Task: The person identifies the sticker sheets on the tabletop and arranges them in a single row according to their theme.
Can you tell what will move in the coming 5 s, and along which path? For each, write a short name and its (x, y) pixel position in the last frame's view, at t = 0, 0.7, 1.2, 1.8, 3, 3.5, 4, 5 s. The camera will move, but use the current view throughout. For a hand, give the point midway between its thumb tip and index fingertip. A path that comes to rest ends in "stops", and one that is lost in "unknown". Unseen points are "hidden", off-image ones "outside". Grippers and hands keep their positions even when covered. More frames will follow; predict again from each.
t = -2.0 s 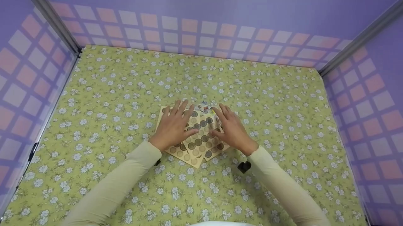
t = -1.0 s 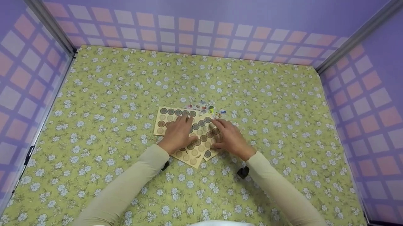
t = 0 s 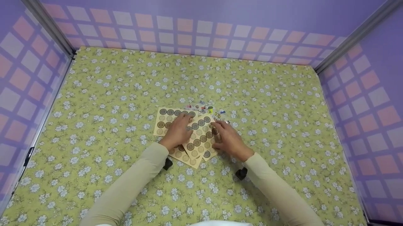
kraft sheet of round stickers: (202, 135) (202, 129) (203, 118) (209, 112) (177, 81) (159, 74) (155, 75) (154, 76)
left hand: (192, 120) (188, 119) (188, 113) (190, 115) (161, 89) (146, 82) (140, 79) (166, 108)
right hand: (209, 131) (216, 118) (213, 117) (217, 111) (208, 122) (210, 126) (208, 126) (197, 123)

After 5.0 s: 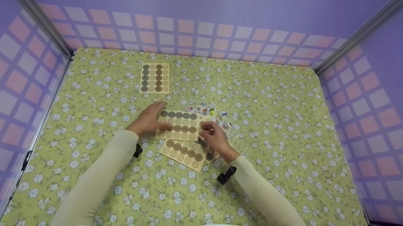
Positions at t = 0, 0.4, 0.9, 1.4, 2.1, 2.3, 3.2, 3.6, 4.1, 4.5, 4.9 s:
kraft sheet of round stickers: (178, 125) (179, 126) (178, 126) (179, 125) (179, 128) (182, 131) (189, 123) (197, 110) (203, 105) (199, 100) (189, 84)
left hand: (167, 111) (168, 118) (169, 121) (169, 121) (170, 112) (172, 116) (174, 113) (178, 108) (182, 110) (179, 107) (175, 91)
right hand: (199, 126) (195, 124) (193, 124) (198, 118) (196, 118) (197, 116) (207, 110) (207, 110) (209, 110) (209, 108) (203, 120)

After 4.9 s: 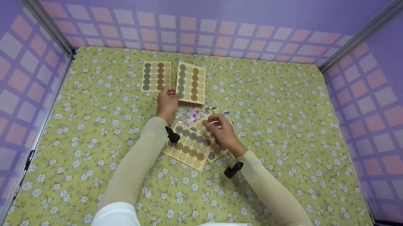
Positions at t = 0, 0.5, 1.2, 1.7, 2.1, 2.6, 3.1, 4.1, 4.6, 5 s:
kraft sheet of round stickers: (191, 83) (187, 78) stops
kraft sheet of round stickers: (188, 148) (188, 148) (187, 147) (189, 141) (198, 131) (206, 129) (211, 128) (215, 122) (211, 124) (211, 115)
left hand: (177, 89) (174, 84) (173, 84) (179, 87) (178, 86) (178, 83) (178, 82) (199, 92) (203, 109) (199, 107)
right hand: (205, 118) (196, 135) (196, 136) (198, 127) (209, 117) (215, 115) (222, 113) (223, 105) (217, 105) (224, 96)

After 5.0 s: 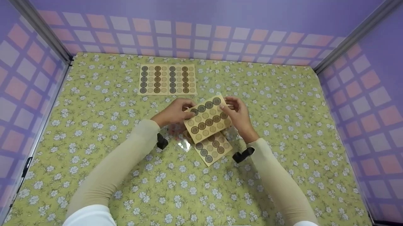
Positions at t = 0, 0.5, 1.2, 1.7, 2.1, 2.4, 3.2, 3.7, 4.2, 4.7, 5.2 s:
kraft sheet of round stickers: (208, 119) (211, 105) (211, 100) (214, 96) (214, 94) (217, 92) (215, 83) (213, 78) (211, 74) (209, 77) (210, 79)
kraft sheet of round stickers: (210, 143) (210, 143) (210, 143) (210, 143) (210, 143) (210, 143) (210, 143) (210, 143) (210, 143) (210, 143) (206, 135)
left hand: (196, 110) (196, 105) (198, 105) (197, 106) (198, 104) (198, 106) (191, 124) (191, 127) (191, 127) (190, 128) (189, 123)
right hand: (221, 99) (224, 99) (221, 106) (224, 102) (226, 102) (229, 100) (227, 89) (224, 85) (221, 81) (220, 82) (222, 86)

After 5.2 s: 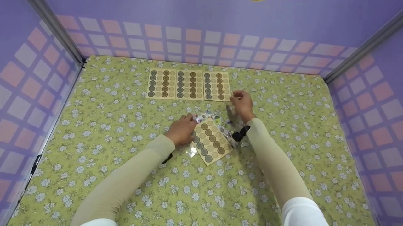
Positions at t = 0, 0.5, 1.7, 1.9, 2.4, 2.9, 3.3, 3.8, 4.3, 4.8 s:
kraft sheet of round stickers: (211, 141) (209, 139) (209, 132) (211, 128) (213, 119) (213, 110) (218, 105) (225, 102) (243, 95) (250, 88)
left hand: (194, 129) (192, 123) (194, 116) (195, 114) (201, 118) (201, 110) (205, 113) (207, 113) (201, 126) (197, 129)
right hand: (229, 93) (217, 111) (215, 116) (219, 113) (224, 108) (224, 115) (229, 112) (235, 111) (251, 103) (258, 97)

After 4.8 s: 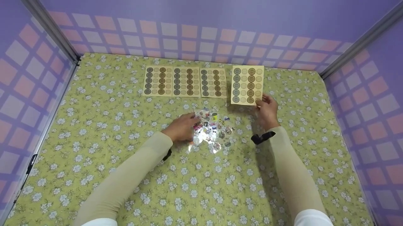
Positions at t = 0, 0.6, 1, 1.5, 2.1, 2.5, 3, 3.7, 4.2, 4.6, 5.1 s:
clear sheet of colorful stickers: (193, 131) (193, 131) (193, 131) (193, 131) (193, 131) (193, 131) (196, 130) (205, 124) (205, 120) (204, 115) (185, 115)
left hand: (194, 126) (193, 130) (195, 128) (197, 127) (195, 128) (196, 125) (201, 124) (193, 111) (193, 114) (189, 112) (171, 111)
right hand: (255, 93) (255, 89) (251, 87) (252, 86) (241, 95) (223, 109) (207, 122) (217, 113) (216, 113) (213, 115) (217, 112)

